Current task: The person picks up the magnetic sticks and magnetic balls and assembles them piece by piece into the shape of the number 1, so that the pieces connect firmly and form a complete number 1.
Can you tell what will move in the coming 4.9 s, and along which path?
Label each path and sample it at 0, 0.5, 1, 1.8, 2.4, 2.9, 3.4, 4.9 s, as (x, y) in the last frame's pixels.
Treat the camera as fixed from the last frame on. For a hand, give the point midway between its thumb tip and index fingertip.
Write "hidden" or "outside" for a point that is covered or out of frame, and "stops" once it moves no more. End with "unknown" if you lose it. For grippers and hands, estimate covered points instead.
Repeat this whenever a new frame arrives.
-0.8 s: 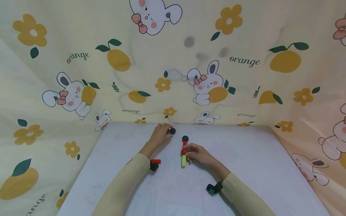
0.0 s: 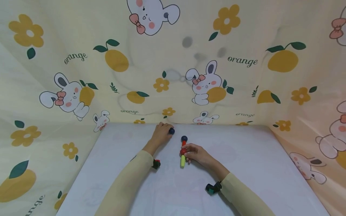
dark blue magnetic ball: (171, 131) (172, 133) (172, 132) (174, 140) (175, 147) (173, 152) (174, 158) (179, 171)
left hand: (176, 132) (176, 133) (176, 132) (178, 140) (179, 147) (177, 152) (178, 159) (183, 171)

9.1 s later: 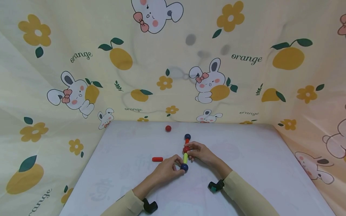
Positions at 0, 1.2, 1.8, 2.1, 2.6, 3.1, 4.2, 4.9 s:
red magnetic stick: (157, 159) (157, 159) (157, 159) (157, 159) (157, 159) (158, 159) (163, 160) (171, 164)
left hand: (187, 168) (172, 157) (166, 157) (164, 159) (163, 160) (163, 160) (168, 162) (176, 166)

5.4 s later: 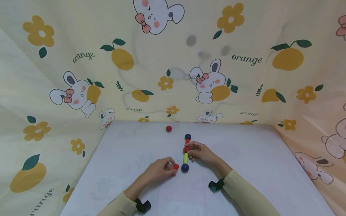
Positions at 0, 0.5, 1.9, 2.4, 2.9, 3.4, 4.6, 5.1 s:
red magnetic stick: (176, 167) (178, 171) (183, 177) stops
left hand: (180, 169) (182, 173) (187, 179) (187, 179) (187, 178) (187, 177) (187, 177) (186, 173)

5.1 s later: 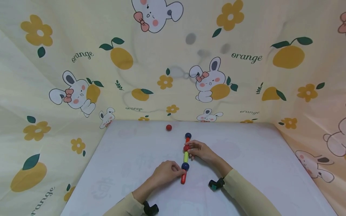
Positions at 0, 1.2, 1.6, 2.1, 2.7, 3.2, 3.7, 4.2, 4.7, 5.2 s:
left hand: (186, 172) (176, 146) (174, 140) (170, 133) (171, 129) (173, 128) (173, 128) (172, 129) (171, 130) (170, 131)

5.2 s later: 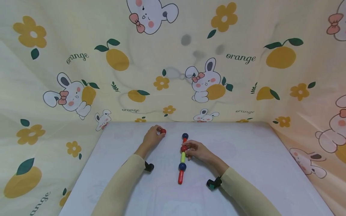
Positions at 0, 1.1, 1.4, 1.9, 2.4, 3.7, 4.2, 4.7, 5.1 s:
red magnetic ball: (163, 131) (163, 132) (164, 134) (167, 137) (167, 141) (168, 154) (168, 159) (168, 163) (169, 166)
left hand: (167, 132) (167, 133) (168, 134) (171, 137) (171, 142) (172, 154) (172, 159) (172, 163) (173, 166)
right hand: (187, 149) (186, 148) (186, 147) (187, 147) (187, 147) (188, 146) (189, 148) (188, 156) (187, 162)

